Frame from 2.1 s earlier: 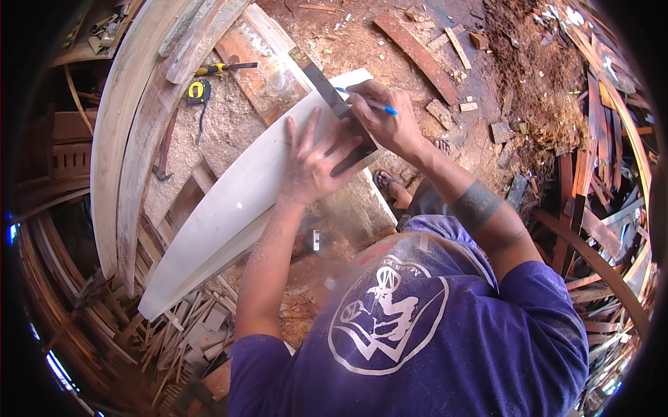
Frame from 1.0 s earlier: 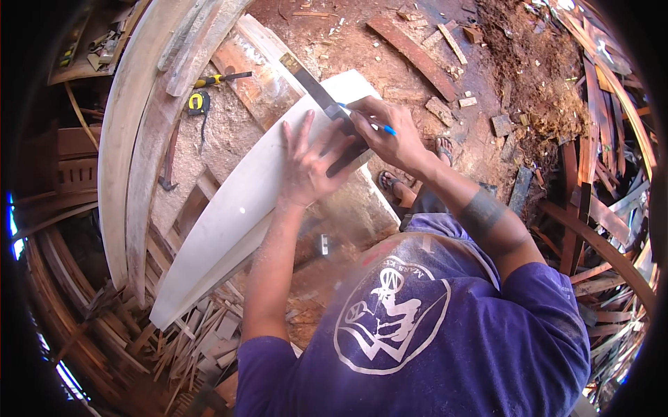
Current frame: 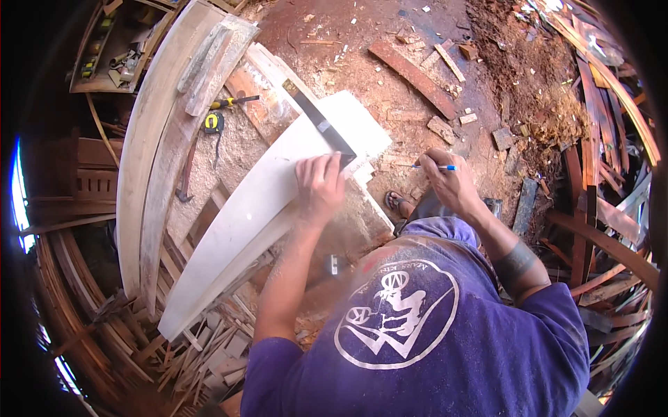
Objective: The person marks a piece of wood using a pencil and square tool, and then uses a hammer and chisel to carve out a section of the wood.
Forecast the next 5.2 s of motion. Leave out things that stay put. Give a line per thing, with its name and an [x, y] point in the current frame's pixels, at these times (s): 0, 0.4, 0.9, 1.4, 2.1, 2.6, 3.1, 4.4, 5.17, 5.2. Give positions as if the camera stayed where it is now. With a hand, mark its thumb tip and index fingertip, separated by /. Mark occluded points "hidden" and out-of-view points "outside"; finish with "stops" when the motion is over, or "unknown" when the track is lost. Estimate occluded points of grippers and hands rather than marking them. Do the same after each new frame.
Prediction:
metal try square with black handle: [324, 127] [262, 177] [365, 171] [349, 131] [345, 130] [347, 132] [346, 132] [338, 131] [344, 124] [343, 123]
blue pen: [433, 167] [446, 144] [416, 129] [390, 98] [370, 107] [368, 110] [365, 107] [355, 98] [371, 86] [370, 85]
left hand: [341, 175]/[340, 153] [249, 210]/[250, 207] [344, 186]/[345, 189] [331, 138]/[322, 144] [341, 139]/[323, 144] stops
right hand: [424, 157]/[428, 167] [434, 142]/[439, 155] [420, 143]/[420, 139] [397, 107]/[397, 110] [373, 112]/[366, 110] [371, 114]/[369, 114] [366, 113]/[367, 113] [350, 107]/[341, 110] [368, 95]/[360, 95] [367, 92]/[358, 92]

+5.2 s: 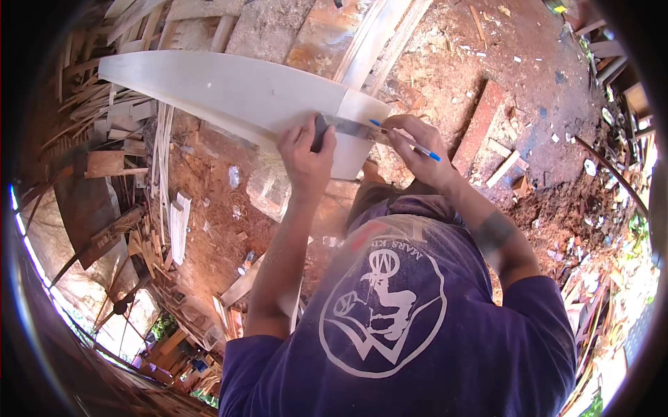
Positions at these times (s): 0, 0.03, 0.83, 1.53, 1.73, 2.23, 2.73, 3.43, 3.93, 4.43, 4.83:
metal try square with black handle: [347, 126] [346, 125] [339, 123] [339, 133] [339, 133] [341, 130] [338, 131] [340, 133] [335, 132] [323, 125] [322, 124]
blue pen: [406, 141] [406, 140] [402, 170] [387, 167] [387, 166] [386, 161] [387, 162] [427, 180] [408, 168] [361, 171] [359, 173]
left hand: [328, 130]/[312, 114] [328, 131]/[313, 115] [309, 105]/[309, 108] [331, 116]/[314, 118] [334, 115]/[323, 114] [337, 112]/[325, 111] [336, 114]/[323, 114] [336, 114]/[325, 113] [333, 113]/[319, 116] [337, 113]/[322, 115] [337, 113]/[324, 114]
right hand: [394, 141]/[390, 130] [396, 138]/[392, 128] [392, 157]/[399, 159] [384, 155]/[388, 147] [382, 156]/[386, 146] [377, 155]/[382, 140] [378, 157]/[381, 142] [416, 153]/[409, 145] [395, 156]/[387, 148] [346, 167]/[342, 154] [347, 168]/[343, 154]

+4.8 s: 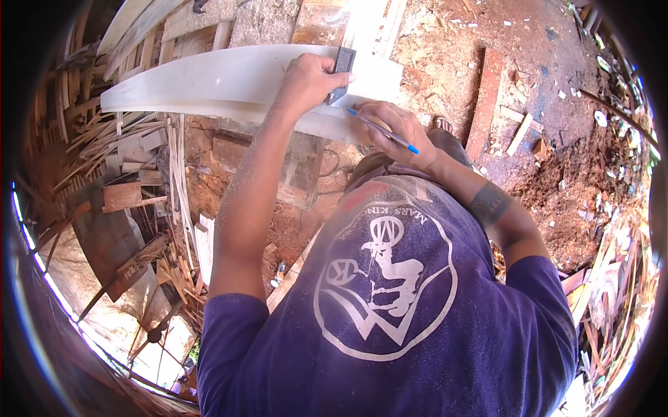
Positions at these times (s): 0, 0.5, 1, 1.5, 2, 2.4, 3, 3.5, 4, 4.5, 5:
metal try square with black handle: [337, 98] [337, 97] [355, 104] [220, 71] [252, 31] outside outside stops
blue pen: [384, 131] [385, 134] [458, 138] [534, 118] [514, 66] [484, 73] hidden hidden hidden outside outside
pale curved wooden beam: [245, 83] [245, 83] [245, 83] [245, 83] [245, 83] [245, 83] [245, 92] [236, 69] [192, 65] stops
left hand: [351, 78]/[338, 84] [351, 77]/[337, 84] [347, 80]/[335, 85] [207, 99]/[213, 95] [242, 62]/[250, 61] outside [230, 91]/[216, 105] [205, 73]/[196, 86] [224, 49]/[209, 51] outside outside
right hand: [371, 129]/[365, 115] [374, 130]/[367, 117] [444, 127]/[442, 122] [522, 96]/[515, 95] [493, 54]/[486, 60] [456, 53]/[452, 60] [407, 75]/[384, 75] [384, 47]/[374, 49] outside outside outside

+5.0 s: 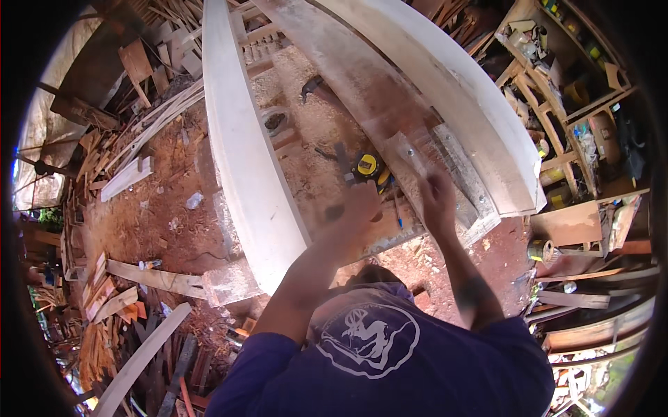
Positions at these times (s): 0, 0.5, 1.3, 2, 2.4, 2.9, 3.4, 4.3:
claw hammer with wooden handle: [325, 96] [325, 96] [332, 111] [450, 220] [450, 268] [366, 342] [327, 375] [376, 366]
chisel with yellow and black handle: [380, 188] [349, 193] [333, 190] [319, 188] [315, 195] [257, 252] [251, 263] [258, 245]
left hand: [379, 197]/[371, 190] [364, 208]/[348, 204] [333, 97]/[325, 100] [375, 176]/[359, 176] [326, 194]/[314, 186] [268, 237]/[284, 238] [281, 249]/[282, 258] [285, 254]/[284, 247]
right hand: [424, 185]/[429, 182] [480, 224]/[468, 219] [499, 227]/[485, 219] [439, 207]/[440, 207] [442, 259]/[445, 258] [369, 327]/[375, 327] [331, 359]/[336, 357] [372, 351]/[374, 351]

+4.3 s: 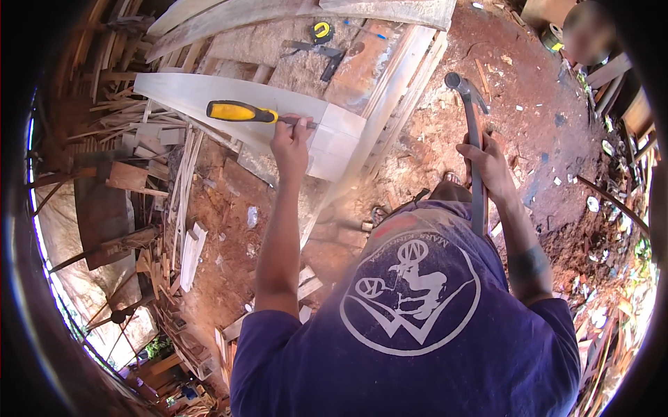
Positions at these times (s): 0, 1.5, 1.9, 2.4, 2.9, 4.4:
claw hammer with wooden handle: [475, 146] [466, 142] [465, 142] [461, 141] [413, 110] [502, 25]
chisel with yellow and black handle: [266, 116] [266, 118] [264, 120] [270, 114] [276, 114] [342, 60]
left hand: [305, 120]/[301, 119] [304, 122]/[301, 119] [303, 121]/[301, 120] [307, 121]/[305, 121] [309, 121]/[306, 123] [314, 74]/[305, 74]
right hand: [461, 145]/[466, 149] [451, 143]/[456, 147] [450, 143]/[455, 147] [448, 143]/[452, 146] [409, 125]/[416, 114] [477, 22]/[474, 34]

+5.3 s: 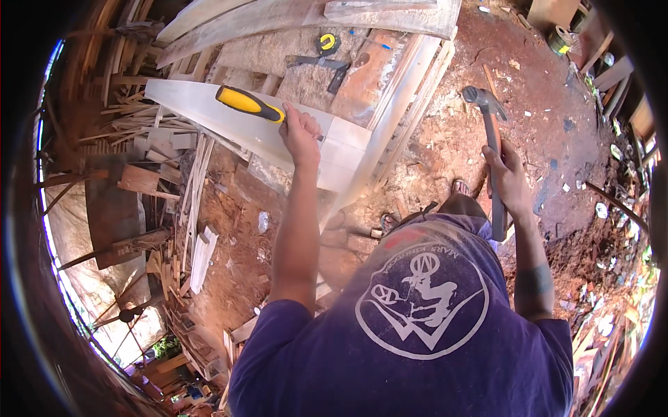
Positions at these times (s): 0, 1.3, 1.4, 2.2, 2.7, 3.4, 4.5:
claw hammer with wooden handle: [494, 156] [485, 156] [485, 156] [378, 84] [127, 43] [310, 113] [467, 126]
chisel with yellow and black handle: [271, 114] [275, 120] [275, 121] [290, 128] [290, 125] [289, 122] [265, 138]
left hand: [286, 103]/[296, 128] [295, 116]/[301, 135] [296, 116]/[301, 135] [309, 120]/[316, 140] [307, 120]/[316, 132] [314, 127]/[312, 121] [274, 124]/[288, 144]
right hand: [488, 148]/[488, 155] [478, 147]/[480, 156] [478, 147]/[480, 157] [394, 120]/[411, 109] [258, 90]/[265, 65] [327, 125]/[338, 96] [452, 118]/[457, 131]

